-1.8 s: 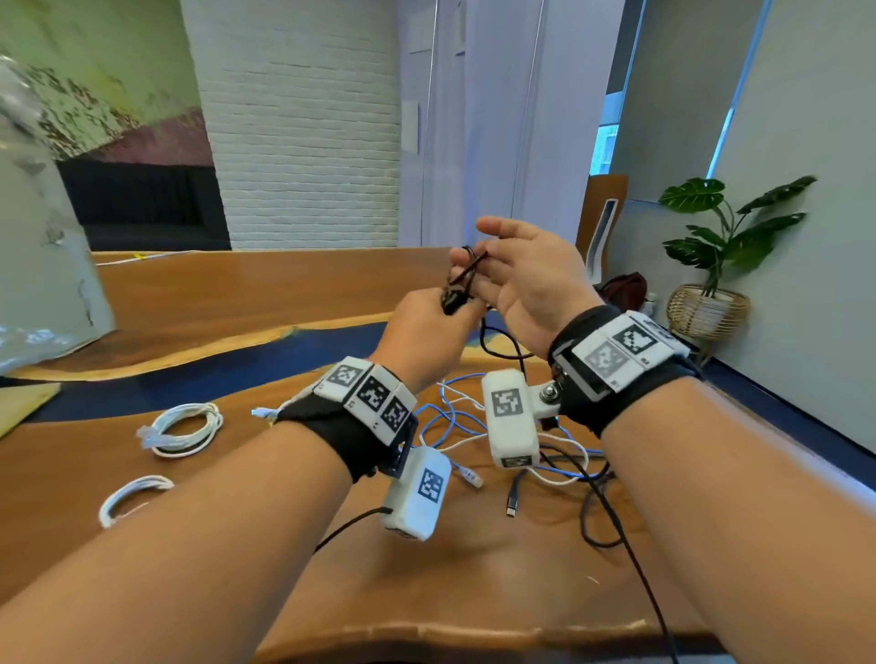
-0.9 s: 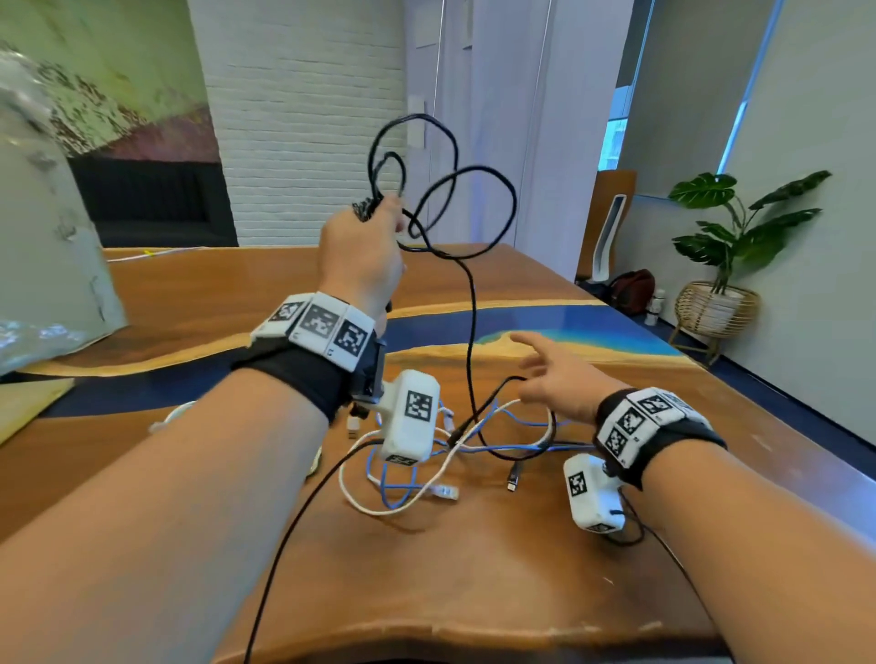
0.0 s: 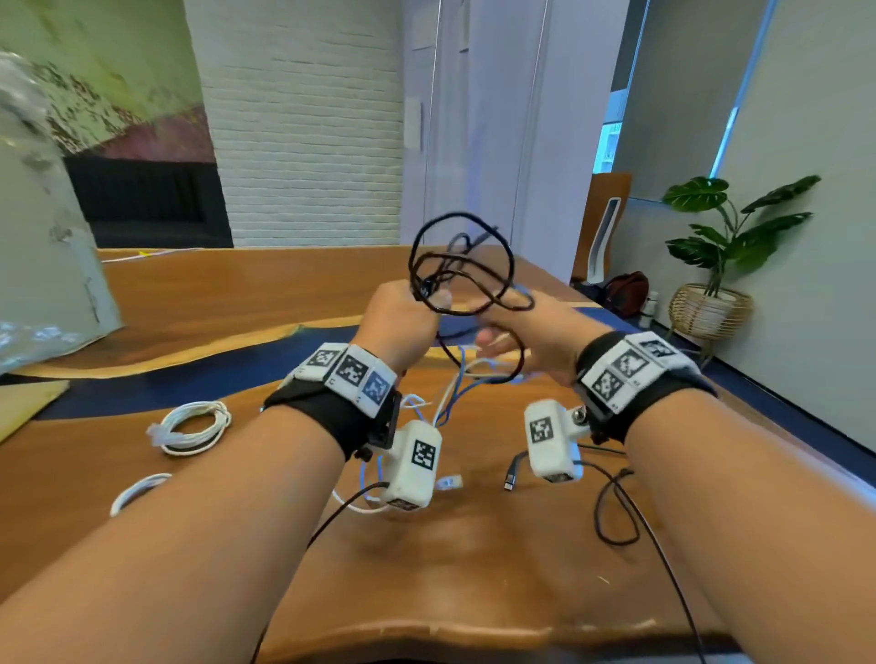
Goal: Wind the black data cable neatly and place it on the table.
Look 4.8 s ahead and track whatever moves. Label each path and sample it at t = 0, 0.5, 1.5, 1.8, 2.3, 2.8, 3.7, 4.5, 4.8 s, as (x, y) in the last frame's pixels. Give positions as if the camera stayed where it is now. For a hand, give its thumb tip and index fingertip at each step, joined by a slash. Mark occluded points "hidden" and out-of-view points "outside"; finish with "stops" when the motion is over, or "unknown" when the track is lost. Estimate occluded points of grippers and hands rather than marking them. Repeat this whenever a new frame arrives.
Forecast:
black data cable: (460, 268) (402, 206) (356, 192) (352, 188) (394, 218) (399, 250) (413, 354) (377, 285) (373, 265)
left hand: (448, 292)/(438, 317) (379, 240)/(358, 256) (358, 239)/(360, 239) (357, 229)/(348, 244) (368, 225)/(362, 248) (363, 270)/(366, 283) (400, 325)/(379, 332) (324, 227)/(359, 216) (392, 271)/(398, 258)
right hand: (468, 302)/(467, 316) (545, 361)/(555, 386) (467, 426)/(463, 398) (467, 444)/(471, 425) (369, 360)/(368, 326) (522, 273)/(513, 286) (413, 347)/(402, 333) (413, 349)/(413, 376) (409, 358)/(412, 365)

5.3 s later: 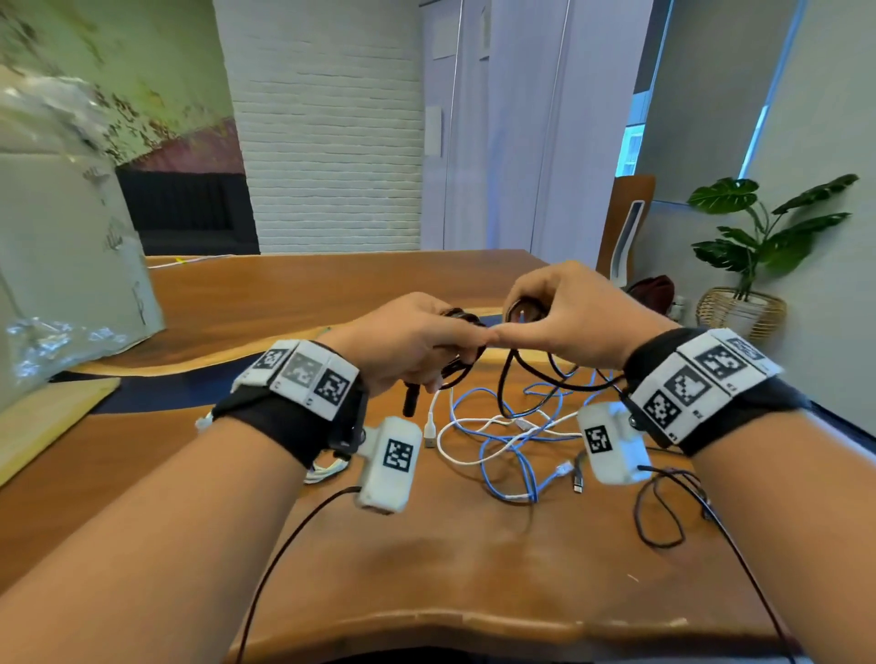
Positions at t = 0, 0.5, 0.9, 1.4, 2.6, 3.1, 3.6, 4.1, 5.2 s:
black data cable: (479, 345) (490, 323) (479, 313) (496, 354) (468, 323) (429, 304) (420, 316) (404, 308) (406, 262)
left hand: (490, 331)/(470, 358) (430, 311)/(427, 339) (409, 282)/(416, 305) (456, 337)/(447, 366) (399, 281)/(415, 301) (396, 255)/(409, 276) (339, 267)/(354, 282) (322, 248)/(344, 244) (423, 265)/(440, 262)
right hand: (482, 334)/(511, 333) (537, 278)/(516, 275) (564, 308)/(549, 318) (566, 295)/(531, 286) (552, 309)/(520, 317) (471, 337)/(470, 353) (520, 321)/(475, 305) (549, 339)/(538, 336) (441, 366)/(422, 370)

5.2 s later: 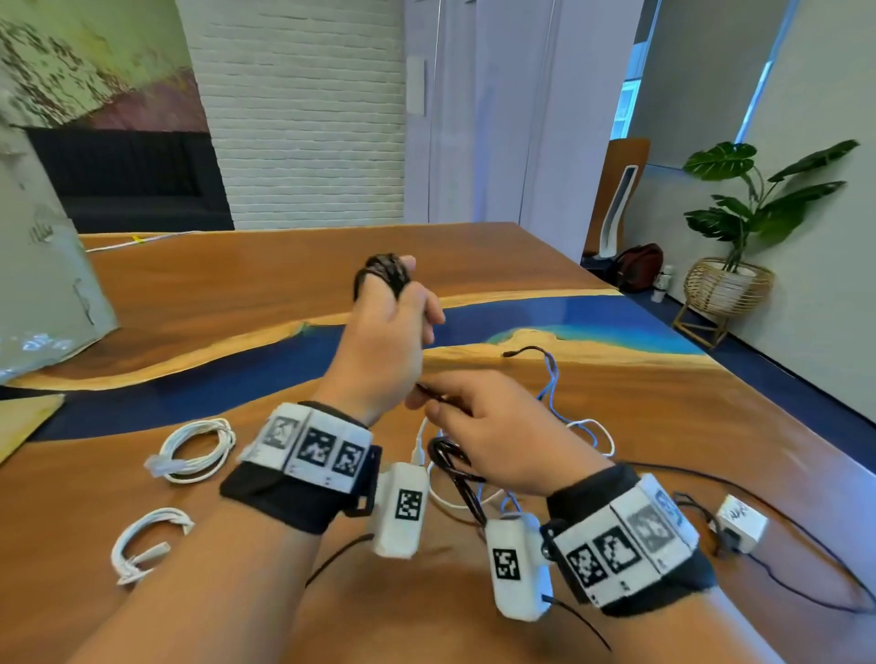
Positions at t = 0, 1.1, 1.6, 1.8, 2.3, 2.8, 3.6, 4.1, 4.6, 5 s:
black data cable: (385, 278) (431, 301) (470, 363) (492, 379) (418, 366) (394, 293) (446, 333) (418, 307) (357, 256) (438, 327)
left hand: (405, 282)/(426, 278) (401, 252)/(419, 254) (465, 337)/(440, 361) (489, 341)/(445, 385) (431, 333)/(402, 367) (352, 258)/(355, 261) (454, 296)/(429, 342) (411, 259)/(419, 300) (373, 253)/(380, 252) (456, 303)/(442, 352)
right hand: (429, 401)/(407, 405) (444, 372)/(422, 368) (467, 386)/(483, 401) (495, 386)/(496, 389) (514, 348)/(496, 350) (476, 389)/(448, 382) (499, 321)/(488, 329) (492, 284)/(469, 300) (420, 358)/(404, 373) (487, 309)/(476, 324)

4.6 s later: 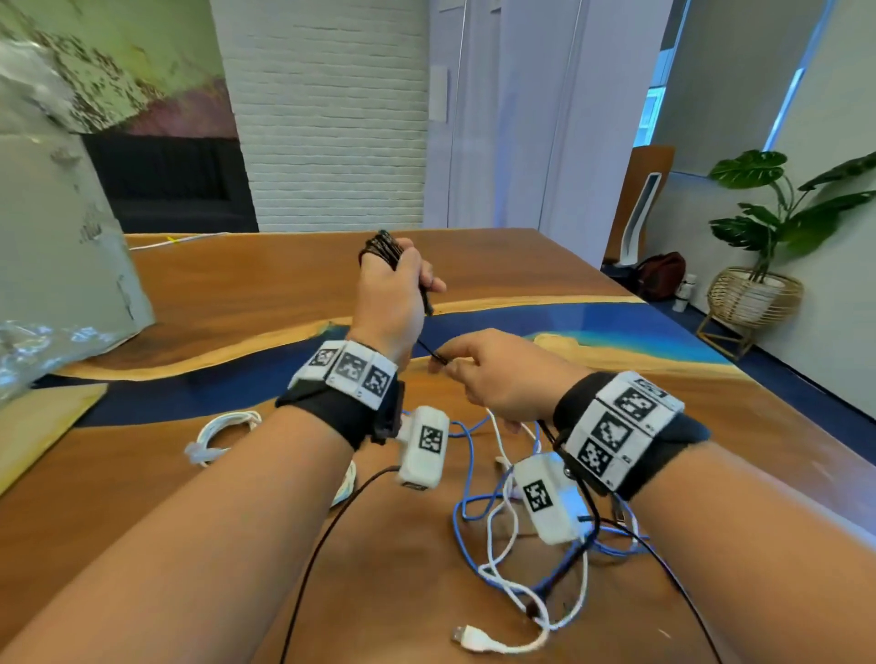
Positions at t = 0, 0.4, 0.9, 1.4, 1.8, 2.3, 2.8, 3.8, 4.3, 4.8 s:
black data cable: (390, 257) (466, 327) (495, 332) (498, 326) (495, 334) (480, 343) (446, 362) (439, 366) (437, 350) (432, 364)
left hand: (405, 255)/(412, 253) (484, 304)/(468, 352) (494, 251)/(479, 321) (503, 250)/(482, 319) (506, 271)/(484, 317) (471, 279)/(466, 317) (447, 303)/(425, 359) (422, 302)/(408, 367) (413, 272)/(412, 330) (410, 291)/(408, 346)
right hand: (448, 357)/(432, 371) (515, 311)/(504, 325) (499, 292)/(490, 288) (500, 332)/(485, 324) (494, 333)/(490, 301) (464, 331)/(512, 307) (464, 358)/(458, 390) (458, 381)/(450, 385) (490, 343)/(482, 333) (445, 366)/(430, 364)

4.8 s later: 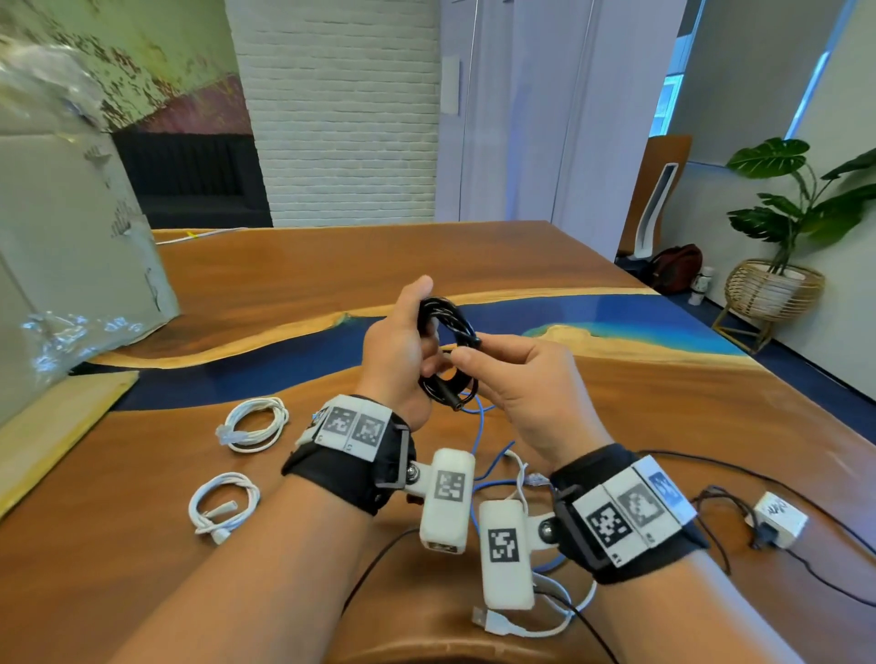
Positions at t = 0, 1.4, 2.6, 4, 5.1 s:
black data cable: (449, 350) (486, 363) (449, 353) (489, 342) (387, 353)
left hand: (428, 280)/(427, 332) (472, 339)/(458, 362) (430, 339)/(430, 370) (485, 321)/(477, 355) (371, 332)/(364, 350)
right hand: (461, 352)/(447, 350) (492, 377)/(496, 372) (551, 360)/(537, 352) (497, 349)/(506, 332) (464, 347)/(474, 319)

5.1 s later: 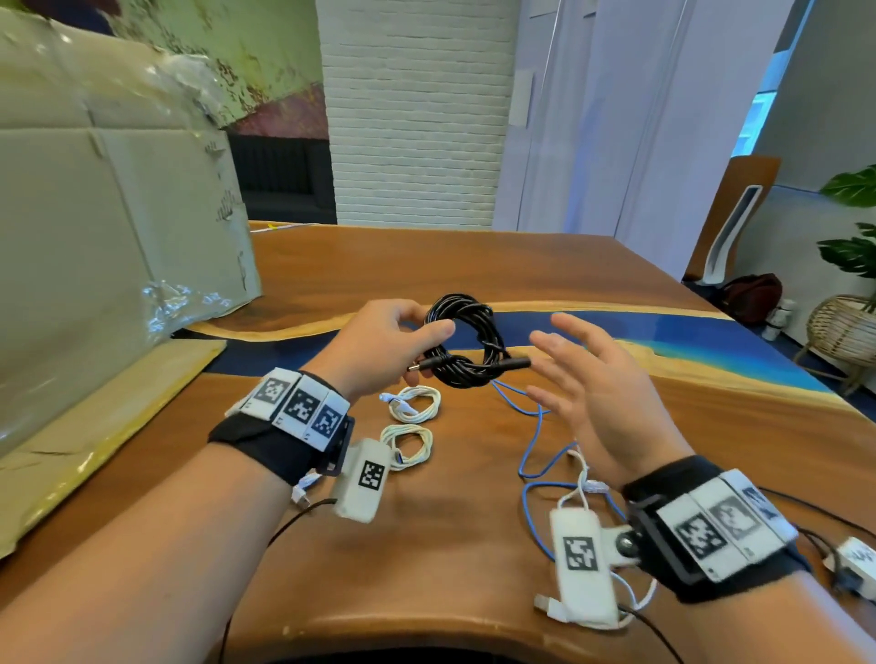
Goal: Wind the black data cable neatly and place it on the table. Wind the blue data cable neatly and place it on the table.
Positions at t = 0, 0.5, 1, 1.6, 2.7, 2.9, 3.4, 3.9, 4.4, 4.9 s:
black data cable: (464, 341) hidden hidden (359, 413) stops
blue data cable: (545, 479) (545, 479) (545, 479) (590, 478) (654, 318) (613, 329) (653, 365) (640, 346) (579, 336) (595, 302)

